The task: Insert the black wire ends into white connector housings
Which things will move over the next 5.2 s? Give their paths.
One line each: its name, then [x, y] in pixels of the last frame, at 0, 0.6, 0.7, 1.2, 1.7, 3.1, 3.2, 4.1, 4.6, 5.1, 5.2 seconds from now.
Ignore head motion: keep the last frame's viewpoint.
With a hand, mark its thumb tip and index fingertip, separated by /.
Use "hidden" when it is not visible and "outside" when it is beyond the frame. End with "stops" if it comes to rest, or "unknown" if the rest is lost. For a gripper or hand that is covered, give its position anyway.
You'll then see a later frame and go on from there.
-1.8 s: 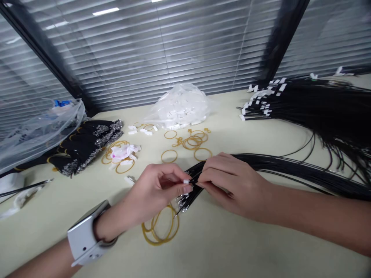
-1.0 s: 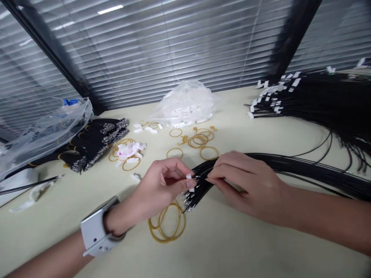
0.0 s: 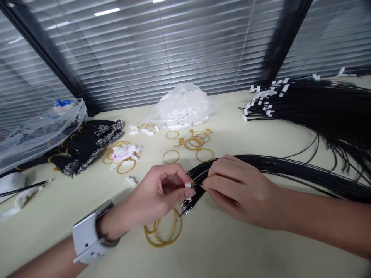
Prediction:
white connector housing: [188, 188] [190, 191] [189, 190] [185, 174] [185, 174] [176, 162] [178, 163] [177, 163] [179, 167] [188, 178] [188, 177]
black wire with metal tip: [198, 185] [197, 190] [197, 188] [205, 164] [205, 163] [219, 145] [218, 145] [216, 149] [215, 154] [228, 153] [229, 153]
black wire with metal tip: hidden hidden hidden hidden hidden [205, 163] [204, 164] [203, 171] [202, 174] [199, 184] [199, 184]
left hand: [198, 192]/[187, 191] [199, 195]/[189, 193] [200, 196]/[189, 193] [194, 177]/[189, 172] [192, 174]/[189, 169] [183, 162]/[179, 158] [183, 163]/[180, 159] [182, 161]/[181, 159] [186, 165]/[184, 164] [196, 176]/[191, 171] [196, 175]/[191, 172]
right hand: [211, 186]/[206, 188] [211, 189]/[205, 193] [210, 189]/[206, 192] [210, 193]/[205, 193] [208, 190]/[206, 192] [212, 163]/[212, 168] [212, 165]/[212, 170] [211, 170]/[211, 175] [211, 174]/[211, 177] [209, 183]/[207, 187] [208, 185]/[207, 188]

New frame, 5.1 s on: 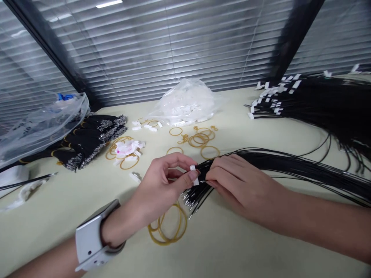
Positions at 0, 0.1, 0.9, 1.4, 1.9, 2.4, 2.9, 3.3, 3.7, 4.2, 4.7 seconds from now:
white connector housing: [194, 175] [194, 175] [190, 167] [195, 169] [196, 172] [199, 178] [195, 173] [195, 176] [196, 178] [194, 179] [198, 181]
black wire with metal tip: [238, 151] [239, 150] [238, 146] [241, 149] [244, 150] [245, 152] [242, 153] [243, 154] stops
black wire with metal tip: [205, 181] [205, 182] [205, 175] [207, 175] [207, 183] [207, 185] [208, 180] [208, 184] [207, 186] [206, 189] [207, 191]
left hand: [203, 173]/[197, 169] [203, 172]/[196, 169] [199, 164]/[192, 162] [202, 169]/[197, 164] [205, 174]/[201, 168] [207, 178]/[203, 174] [202, 174]/[198, 168] [203, 175]/[198, 172] [207, 178]/[198, 174] [206, 177]/[196, 174] [210, 179]/[199, 175]
right hand: [216, 182]/[214, 185] [214, 183]/[213, 186] [216, 175]/[210, 179] [218, 175]/[214, 177] [218, 180]/[217, 184] [216, 183]/[215, 187] [216, 177]/[211, 174] [216, 181]/[207, 173] [216, 183]/[205, 177] [218, 188]/[207, 183] [218, 190]/[205, 188]

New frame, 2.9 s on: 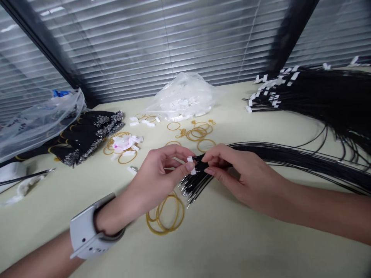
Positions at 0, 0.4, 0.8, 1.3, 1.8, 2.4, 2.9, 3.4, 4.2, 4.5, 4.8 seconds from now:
white connector housing: [191, 164] [192, 168] [192, 170] [191, 171] [194, 172] [196, 174] [187, 161] [192, 166] [173, 145] [162, 136] [163, 139]
black wire with metal tip: [238, 143] [239, 144] [240, 144] [238, 144] [240, 144] [241, 145] [204, 145] [208, 147] [214, 144] [213, 135] [208, 134]
black wire with metal tip: [204, 171] [204, 175] [204, 177] [203, 180] [203, 181] [201, 184] [205, 162] [207, 162] [225, 186] [213, 152] [212, 147]
left hand: [198, 165]/[195, 160] [200, 166]/[195, 163] [203, 169]/[194, 165] [202, 168]/[192, 166] [206, 170]/[195, 167] [207, 170]/[199, 169] [193, 158]/[194, 150] [179, 169]/[193, 156] [178, 146]/[178, 147] [169, 134]/[168, 139] [170, 135]/[166, 144]
right hand: [212, 168]/[207, 165] [212, 172]/[203, 164] [212, 174]/[201, 168] [214, 179]/[203, 173] [214, 180]/[201, 178] [214, 187]/[208, 190] [214, 160]/[210, 144] [219, 147]/[219, 147] [238, 139]/[227, 121] unknown

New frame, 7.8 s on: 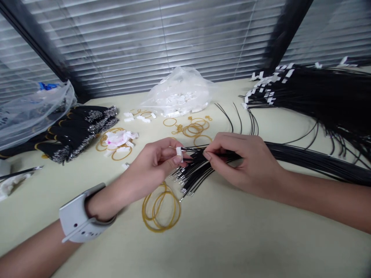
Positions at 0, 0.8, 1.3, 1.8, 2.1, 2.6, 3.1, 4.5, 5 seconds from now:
white connector housing: [179, 153] [181, 156] [185, 159] [182, 151] [181, 152] [182, 155] [184, 158] stops
black wire with metal tip: [198, 147] [197, 149] [201, 146] [206, 143] hidden hidden hidden hidden hidden
left hand: [189, 155]/[188, 157] [192, 159]/[189, 160] [192, 164]/[194, 159] [190, 157]/[187, 157] [189, 159]/[187, 155] [189, 163]/[190, 156] [192, 162]/[192, 167] [192, 163]/[191, 161] [195, 166]/[191, 164]

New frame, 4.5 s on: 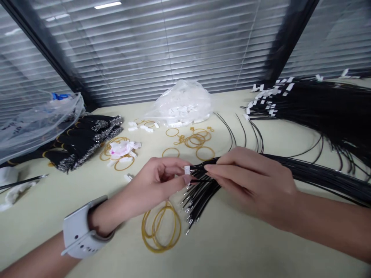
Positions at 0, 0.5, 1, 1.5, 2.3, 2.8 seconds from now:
white connector housing: [187, 171] [188, 173] [188, 175] [190, 178] [187, 168] [183, 161]
black wire with metal tip: [202, 168] [201, 170] [202, 174] [201, 175] [201, 164] [201, 158]
left hand: [194, 178]/[193, 175] [196, 180]/[193, 178] [198, 184]/[198, 182] [198, 186]/[202, 187] [193, 174]/[194, 170] [190, 165]/[190, 165]
right hand: [218, 172]/[214, 172] [214, 174]/[207, 172] [215, 180]/[207, 179] [214, 180]/[207, 178] [217, 196]/[210, 197] [214, 177]/[211, 180]

